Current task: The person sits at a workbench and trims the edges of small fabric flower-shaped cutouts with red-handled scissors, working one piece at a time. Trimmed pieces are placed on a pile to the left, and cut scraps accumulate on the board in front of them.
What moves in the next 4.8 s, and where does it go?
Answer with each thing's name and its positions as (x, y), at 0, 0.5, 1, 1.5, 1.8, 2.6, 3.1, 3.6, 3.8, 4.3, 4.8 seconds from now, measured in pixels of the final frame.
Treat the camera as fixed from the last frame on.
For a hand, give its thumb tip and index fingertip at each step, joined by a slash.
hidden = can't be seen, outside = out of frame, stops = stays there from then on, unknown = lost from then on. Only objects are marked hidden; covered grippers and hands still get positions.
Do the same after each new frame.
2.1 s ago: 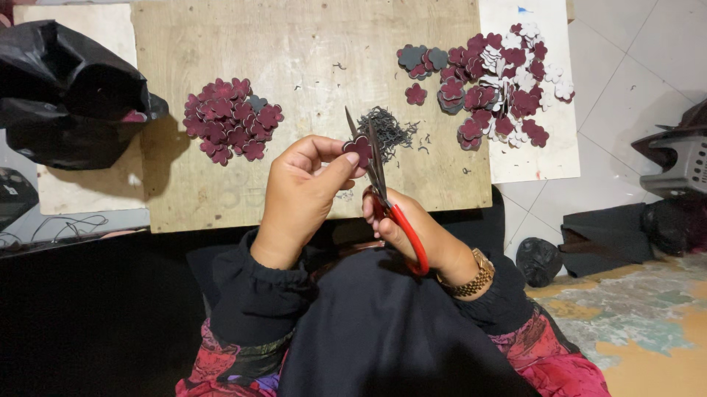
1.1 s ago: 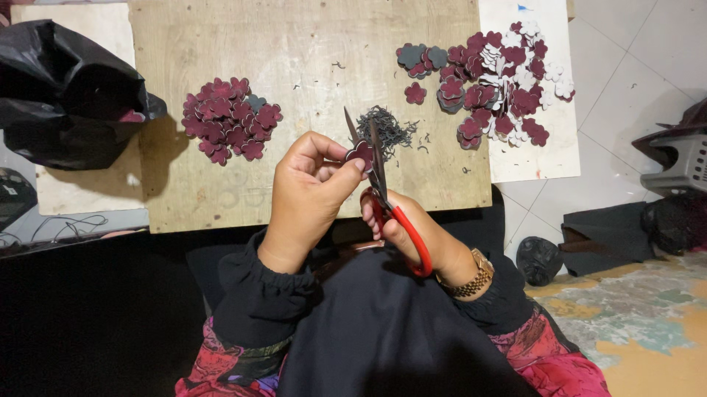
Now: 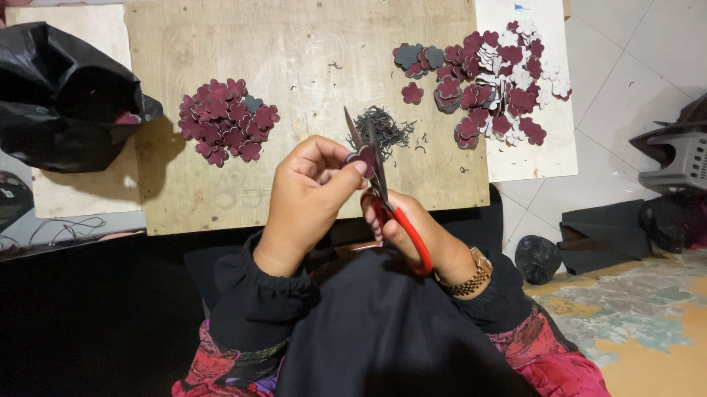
maroon fabric flower cutout: (361, 161) (368, 170) (370, 169) (372, 170) (374, 169) (377, 173) (369, 170) (367, 169) (364, 169) (353, 162) (351, 162)
left hand: (359, 165)/(351, 160) (367, 172)/(363, 167) (366, 170)/(364, 168) (371, 170)/(370, 176) (368, 166)/(365, 161) (368, 167)/(366, 166) (361, 164)/(357, 160) (360, 163)/(358, 153) (355, 165)/(353, 154) (354, 168)/(341, 147) (344, 163)/(342, 151)
right hand: (392, 229)/(368, 217) (402, 231)/(366, 216) (402, 228)/(373, 217) (398, 225)/(374, 217) (396, 223)/(374, 215) (395, 221)/(374, 217) (391, 222)/(379, 221) (390, 221)/(378, 222) (386, 219)/(379, 223) (379, 212)/(380, 222) (379, 204)/(381, 216)

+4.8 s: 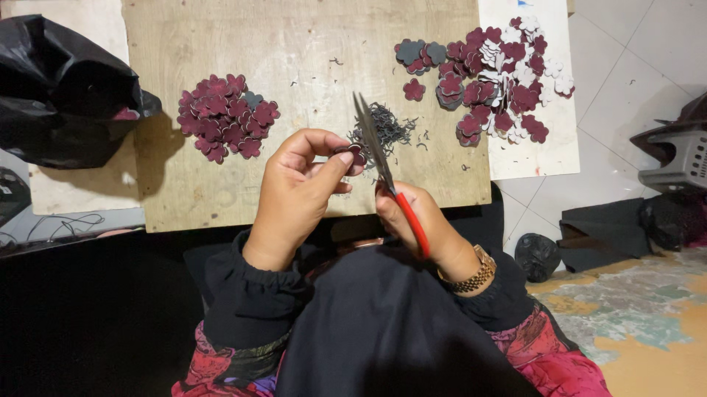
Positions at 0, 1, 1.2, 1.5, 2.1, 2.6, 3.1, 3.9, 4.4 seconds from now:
maroon fabric flower cutout: (351, 159) (356, 152) (357, 151) (356, 150) (367, 163) (373, 169) (372, 163) (348, 155) (347, 147)
left hand: (345, 160)/(343, 148) (356, 156)/(336, 133) (358, 156)/(338, 136) (358, 153)/(336, 138) (362, 165)/(357, 157) (371, 174)/(366, 176) (372, 167)/(363, 167) (348, 158)/(350, 150) (346, 155)/(340, 140)
right hand: (379, 202)/(381, 213) (381, 227)/(367, 213) (382, 226)/(370, 214) (387, 222)/(374, 218) (392, 229)/(370, 214) (400, 225)/(374, 214) (395, 220)/(377, 215) (387, 213)/(374, 210) (380, 227)/(367, 213)

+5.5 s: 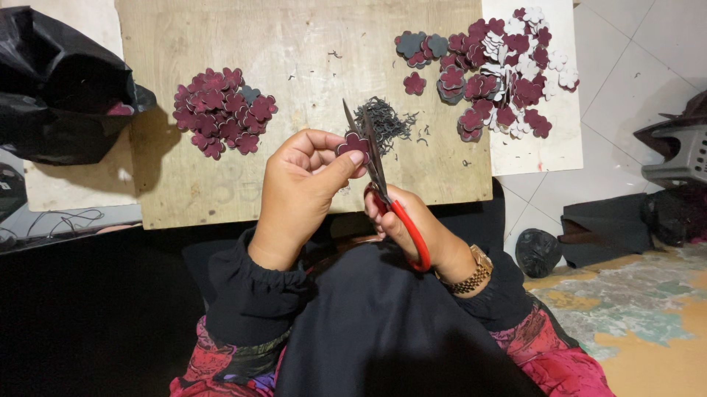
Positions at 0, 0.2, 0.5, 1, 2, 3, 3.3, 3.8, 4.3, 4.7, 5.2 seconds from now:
red-handled scissors: (381, 190) (381, 190) (380, 192) (378, 191) (390, 194) (390, 186) (390, 185) (386, 189) (395, 176) (395, 174) (390, 178)
maroon fabric flower cutout: (352, 148) (351, 148) (345, 151) (345, 153) (375, 173) (376, 163) (372, 160) (361, 165) (354, 150) (354, 140) (353, 141)
left hand: (354, 156)/(347, 146) (352, 155)/(345, 146) (347, 158)/(339, 146) (339, 155)/(336, 150) (371, 174)/(367, 174) (367, 162)/(369, 164) (365, 158)/(366, 155) (354, 158)/(357, 154) (352, 161)/(350, 128) (320, 148)/(340, 118) (347, 155)/(341, 125)
right hand: (387, 222)/(372, 217) (388, 222)/(376, 219) (385, 223)/(381, 223) (390, 223)/(381, 226) (403, 227)/(372, 217) (398, 218)/(382, 216) (396, 215)/(383, 216) (382, 211)/(383, 218) (397, 202)/(386, 210) (400, 198)/(386, 209) (392, 203)/(383, 211)

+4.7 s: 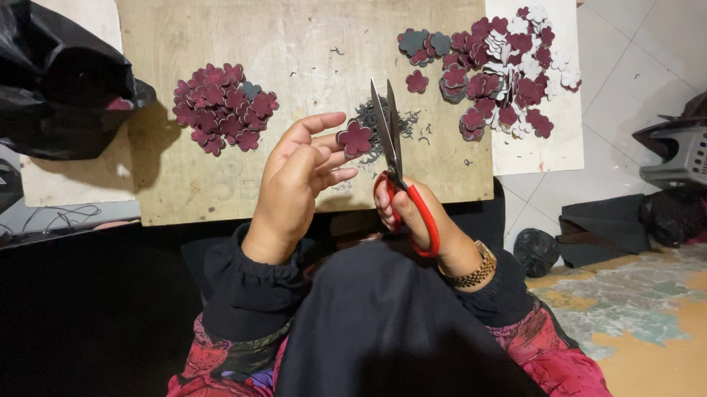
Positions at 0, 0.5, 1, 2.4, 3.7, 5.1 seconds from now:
red-handled scissors: (395, 173) (390, 176) (389, 177) (405, 184) (396, 175) (465, 147)
maroon fabric flower cutout: (355, 138) (353, 139) (343, 151) hidden hidden hidden
left hand: (320, 146)/(341, 116) (347, 154)/(342, 123) (344, 155)/(349, 132) (297, 267)/(359, 208) unknown
right hand: (400, 197)/(386, 208) (392, 202)/(383, 210) (385, 200)/(381, 208) (390, 198)/(385, 193) (389, 195)/(387, 205) (452, 145)/(437, 163)

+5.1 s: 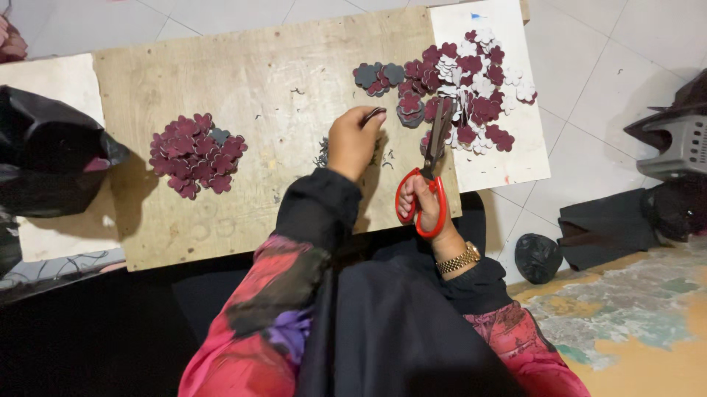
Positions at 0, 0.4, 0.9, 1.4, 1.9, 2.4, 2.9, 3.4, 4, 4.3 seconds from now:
red-handled scissors: (430, 168) (385, 174) (347, 221) (349, 220) (352, 219) (348, 221) (348, 222) (348, 225) (353, 221) (353, 219)
maroon fabric flower cutout: (373, 115) (341, 142) (317, 177) (323, 181) (324, 180) (312, 184) (306, 188) (318, 197) (333, 201) (335, 203)
left hand: (386, 109)/(384, 105) (337, 143)/(343, 137) (307, 184)/(302, 182) (314, 192)/(308, 189) (317, 190)/(311, 183) (308, 193)/(290, 173) (304, 194)/(286, 177) (318, 202)/(304, 185) (327, 203)/(325, 199) (331, 206)/(330, 204)
right hand: (417, 167)/(406, 185) (372, 191)/(372, 197) (341, 260)/(328, 231) (347, 258)/(330, 229) (353, 254)/(346, 242) (351, 257)/(349, 247) (350, 252)/(355, 250) (356, 256)/(351, 252) (368, 252)/(344, 246) (362, 252)/(343, 241)

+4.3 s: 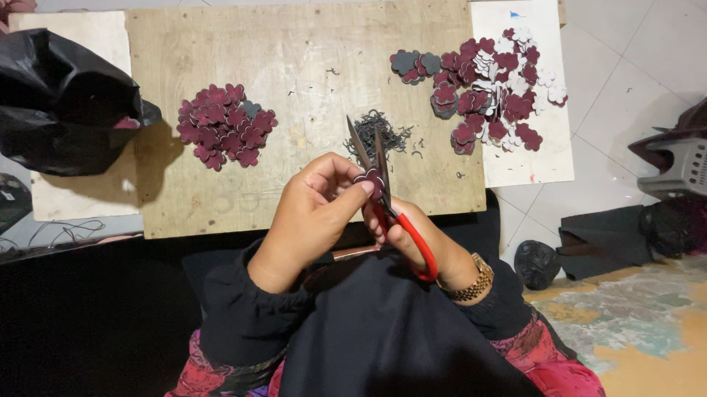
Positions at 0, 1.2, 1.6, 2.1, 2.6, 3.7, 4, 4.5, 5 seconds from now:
red-handled scissors: (386, 202) (382, 203) (379, 205) (379, 207) (378, 206) (375, 192) (378, 191) (386, 200) (382, 208)
maroon fabric flower cutout: (370, 184) (373, 189) (365, 190) (356, 190) (351, 189) (339, 153) (346, 153) (352, 163) (360, 171)
left hand: (368, 186)/(366, 184) (365, 183)/(363, 181) (359, 183)/(355, 182) (350, 183)/(347, 178) (345, 178)/(344, 175) (334, 160)/(340, 149) (339, 158)/(339, 145) (342, 166)/(340, 154) (353, 177)/(343, 166)
right hand: (399, 233)/(370, 225) (394, 233)/(374, 228) (388, 236)/(377, 234) (385, 237)/(382, 235) (380, 231)/(355, 217) (373, 211)/(372, 222) (376, 211)/(374, 221) (392, 229)/(365, 221) (383, 244)/(357, 215)

